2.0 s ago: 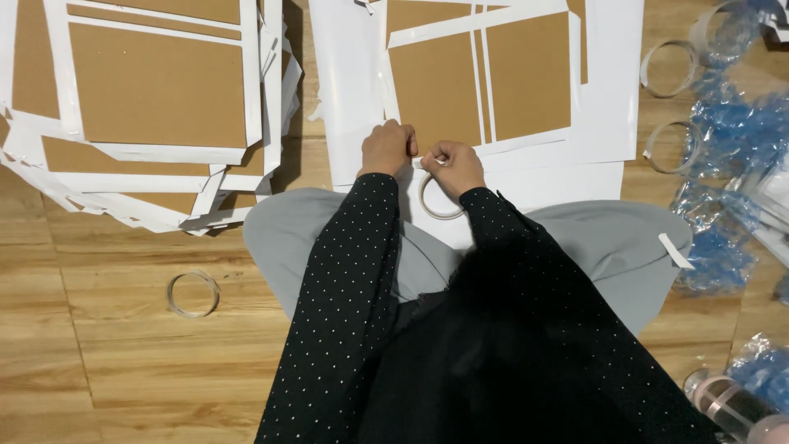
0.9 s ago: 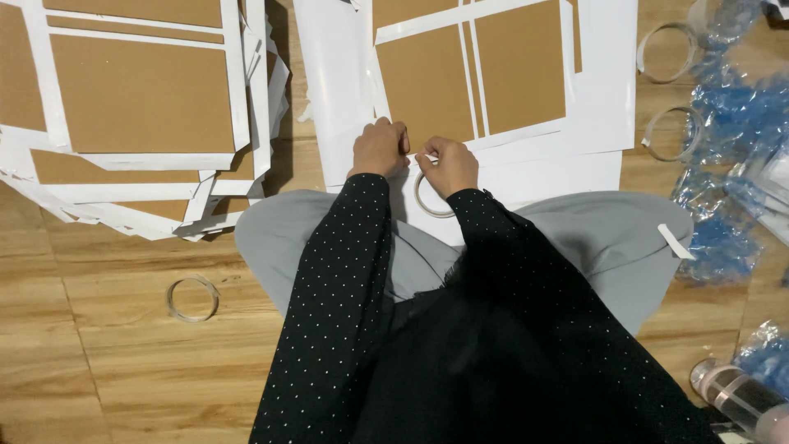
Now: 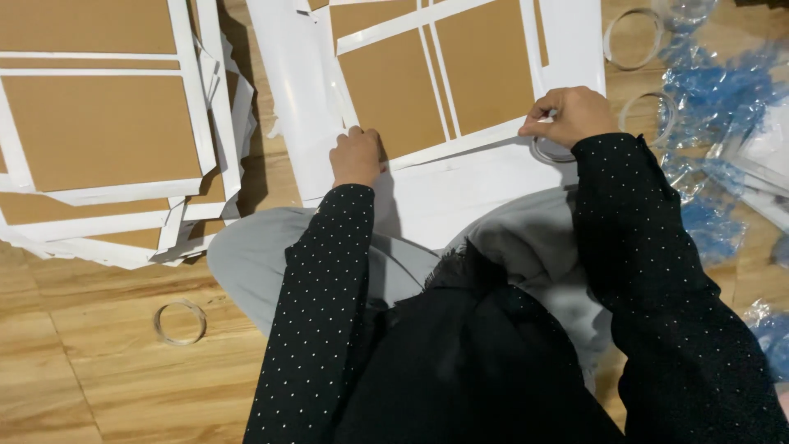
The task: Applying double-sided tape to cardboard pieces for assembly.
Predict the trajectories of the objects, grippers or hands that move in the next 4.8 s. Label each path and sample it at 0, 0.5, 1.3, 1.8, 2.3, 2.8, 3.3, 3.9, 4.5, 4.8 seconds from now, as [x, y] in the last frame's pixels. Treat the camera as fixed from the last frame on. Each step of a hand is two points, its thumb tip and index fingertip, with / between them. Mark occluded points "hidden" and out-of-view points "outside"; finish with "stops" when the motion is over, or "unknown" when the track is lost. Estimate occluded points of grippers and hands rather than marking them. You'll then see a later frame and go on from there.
white double-sided tape roll: [554, 143] [562, 145] [558, 149] [535, 155] [522, 166] [521, 177] [568, 133] [502, 193] [511, 209] [498, 208]
brown cardboard cover with white flaps: [440, 78] [440, 78] [440, 78] [440, 78] [440, 78] [440, 78] [440, 78] [440, 78] [427, 122] [438, 73]
left hand: [379, 167]/[370, 142] [379, 168]/[368, 146] [379, 168]/[370, 147] [444, 148]/[447, 136] [395, 197]/[374, 168] [488, 179]/[500, 150] [480, 172]/[489, 147] [413, 148]/[369, 124] [358, 148]/[333, 133] [360, 47]/outside
right hand: [521, 129]/[531, 121] [538, 121]/[548, 120] [542, 121]/[550, 125] [533, 120]/[532, 124] [523, 130]/[523, 134] [512, 145]/[516, 144] [519, 118]/[514, 121] [471, 133]/[509, 109] [486, 169]/[516, 140] [453, 193]/[467, 161]

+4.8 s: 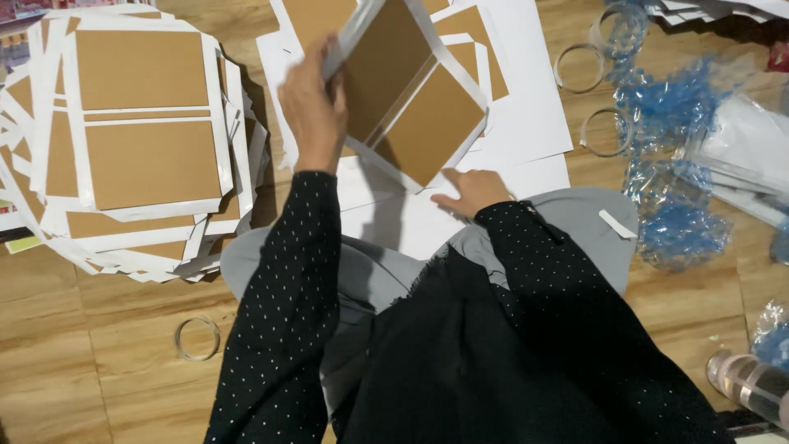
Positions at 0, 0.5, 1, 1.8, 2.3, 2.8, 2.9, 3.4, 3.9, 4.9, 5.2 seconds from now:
white double-sided tape roll: [478, 214] [462, 216] [443, 213] [445, 217] [472, 192] [501, 166] [502, 168] [502, 174] [499, 176] [519, 141] [503, 171]
left hand: [337, 76]/[330, 37] [404, 192]/[404, 187] [402, 193]/[402, 188] [407, 198]/[405, 188] [402, 188]/[404, 174] [400, 190]/[405, 178] [400, 192]/[404, 179] [399, 191]/[403, 180] [400, 192]/[404, 181] [448, 194]/[459, 173] [446, 199]/[462, 166]
right hand: [432, 198]/[445, 173] [453, 191]/[455, 192] [420, 194]/[424, 191] [424, 191]/[426, 189] [421, 195]/[423, 185] [472, 161]/[479, 152] [474, 162]/[482, 152] [481, 158]/[485, 153] [481, 151]/[485, 154] [476, 148]/[473, 152] [491, 110]/[507, 113]

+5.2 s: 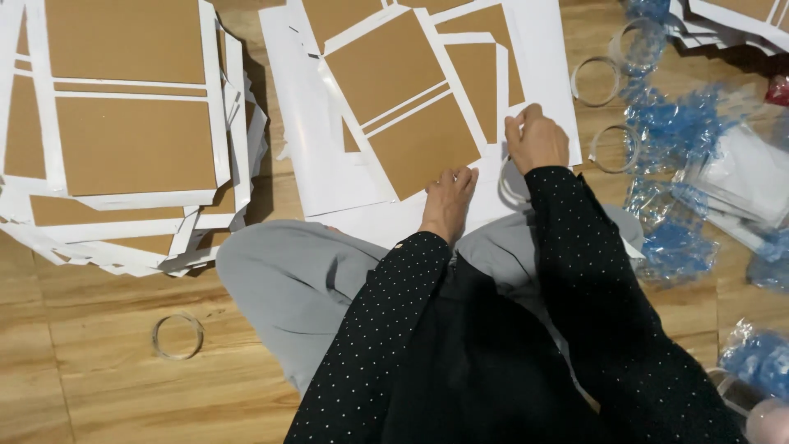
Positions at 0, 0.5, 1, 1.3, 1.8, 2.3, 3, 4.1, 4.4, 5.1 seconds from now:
white double-sided tape roll: [514, 184] [472, 228] [473, 232] [475, 228] [474, 228] [476, 226] [486, 204] [436, 218] [442, 219] [410, 212]
brown cardboard cover with white flaps: [406, 107] [405, 117] [408, 121] [406, 111] [104, 80] [112, 126] stops
brown cardboard cover with white flaps: [477, 80] [477, 80] [477, 80] [477, 80] [477, 80] [477, 80] [421, 108] [425, 118] stops
left hand: [453, 206]/[472, 174] [364, 162]/[345, 157] [399, 173]/[383, 168] [392, 166]/[365, 132] [6, 162]/outside [300, 134]/[276, 95] [356, 157]/[351, 147] [408, 200]/[404, 200] [353, 169]/[350, 163] [359, 187]/[372, 180]
right hand: [509, 120]/[524, 125] [448, 167]/[472, 156] [460, 187]/[465, 163] [467, 182]/[476, 168] [471, 182]/[475, 168] [474, 180]/[496, 159] [504, 148]/[509, 139] [419, 198]/[421, 193] [424, 192]/[426, 192] [386, 188]/[390, 187]

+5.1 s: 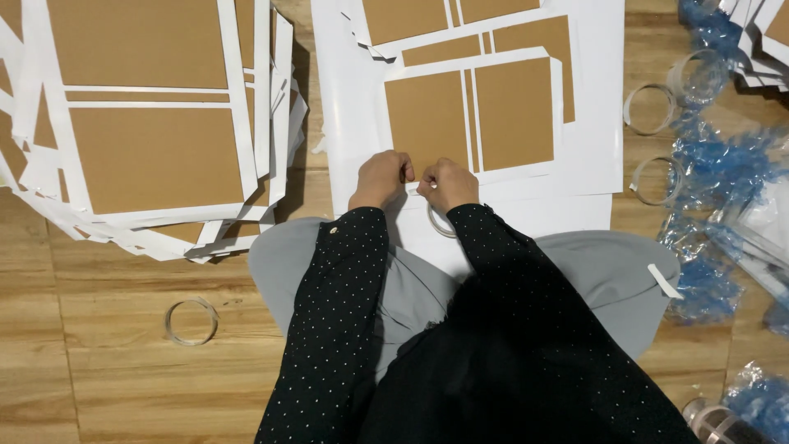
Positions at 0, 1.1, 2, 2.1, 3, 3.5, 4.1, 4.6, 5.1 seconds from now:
white double-sided tape roll: [444, 216] hidden [574, 189] [571, 194] [563, 196] [549, 193] [554, 193] [560, 194] [627, 160]
left hand: [394, 185]/[409, 179] [398, 180]/[405, 160] [401, 188]/[403, 166] [402, 191]/[403, 167] [402, 191]/[402, 166] [408, 184]/[411, 169] [453, 229]/[428, 193] [533, 196]/[544, 172] [521, 193]/[535, 170]
right hand: [422, 188]/[426, 187] [422, 189]/[427, 187] [554, 170]/[561, 165] [551, 174]/[558, 168] [558, 166]/[558, 169] [561, 163]/[559, 165] [557, 159]/[557, 161] [557, 163]/[556, 166] [578, 136]/[578, 135]

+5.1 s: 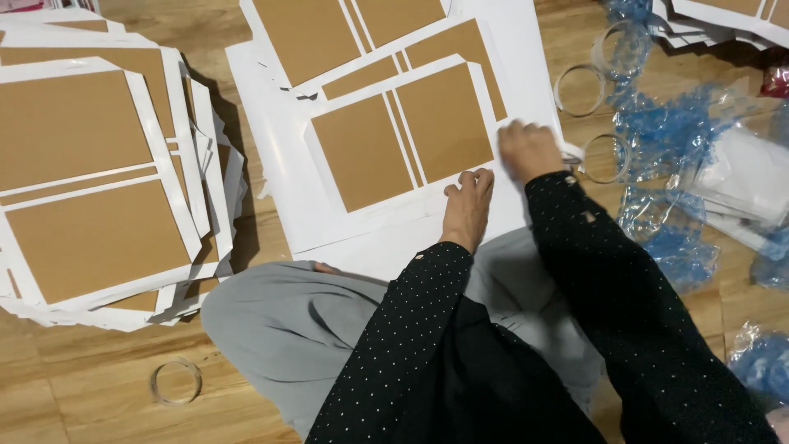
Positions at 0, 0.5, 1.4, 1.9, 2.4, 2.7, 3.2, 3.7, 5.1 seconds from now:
white double-sided tape roll: [568, 154] [652, 156] [499, 242] [494, 236] [479, 211] [474, 224] [428, 252] [426, 250] [495, 228]
brown cardboard cover with white flaps: [404, 139] [404, 139] [414, 167] [405, 152] [403, 134] stops
left hand: [475, 204]/[483, 179] [466, 219]/[458, 183] [354, 201]/[332, 194] [363, 108]/[344, 59] [378, 209]/[362, 189] [393, 214]/[394, 208] [389, 225]/[386, 215] [387, 225]/[387, 214] [381, 221]/[384, 206]
right hand: [517, 139]/[517, 138] [721, 71]/[684, 90] [480, 194]/[497, 186] [485, 192]/[488, 188] [478, 167]/[477, 172] [465, 187]/[465, 185] [405, 225]/[410, 223] [405, 221]/[410, 222] [469, 210]/[475, 202]

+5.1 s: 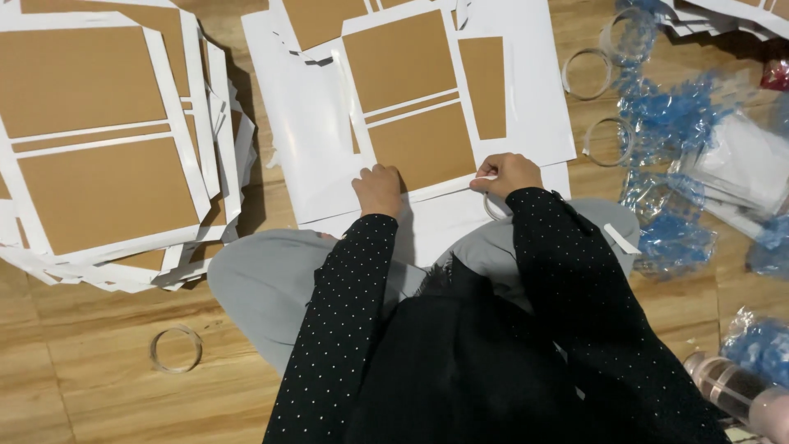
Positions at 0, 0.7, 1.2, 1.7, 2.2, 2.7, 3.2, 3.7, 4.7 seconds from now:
white double-sided tape roll: [498, 203] [495, 207] [487, 207] [522, 170] [484, 188] [475, 224] [483, 220] [439, 221] [430, 224]
brown cardboard cover with white flaps: [411, 107] [411, 107] [411, 107] [411, 107] [411, 107] [409, 114] [444, 114] [431, 138] [431, 138]
left hand: [385, 196]/[388, 181] [385, 197]/[389, 181] [424, 192]/[428, 180] [452, 205]/[457, 188] [441, 203]/[424, 172] [381, 165]/[365, 160] [372, 90]/[392, 50] [377, 195]/[382, 175] [395, 200]/[391, 202]
right hand: [473, 185]/[480, 177] [481, 182]/[482, 184] [478, 180]/[480, 183] [478, 174]/[477, 174] [466, 127]/[490, 133] [453, 182]/[479, 157] [475, 192]/[475, 190] [420, 197]/[423, 193] [412, 197]/[413, 195]

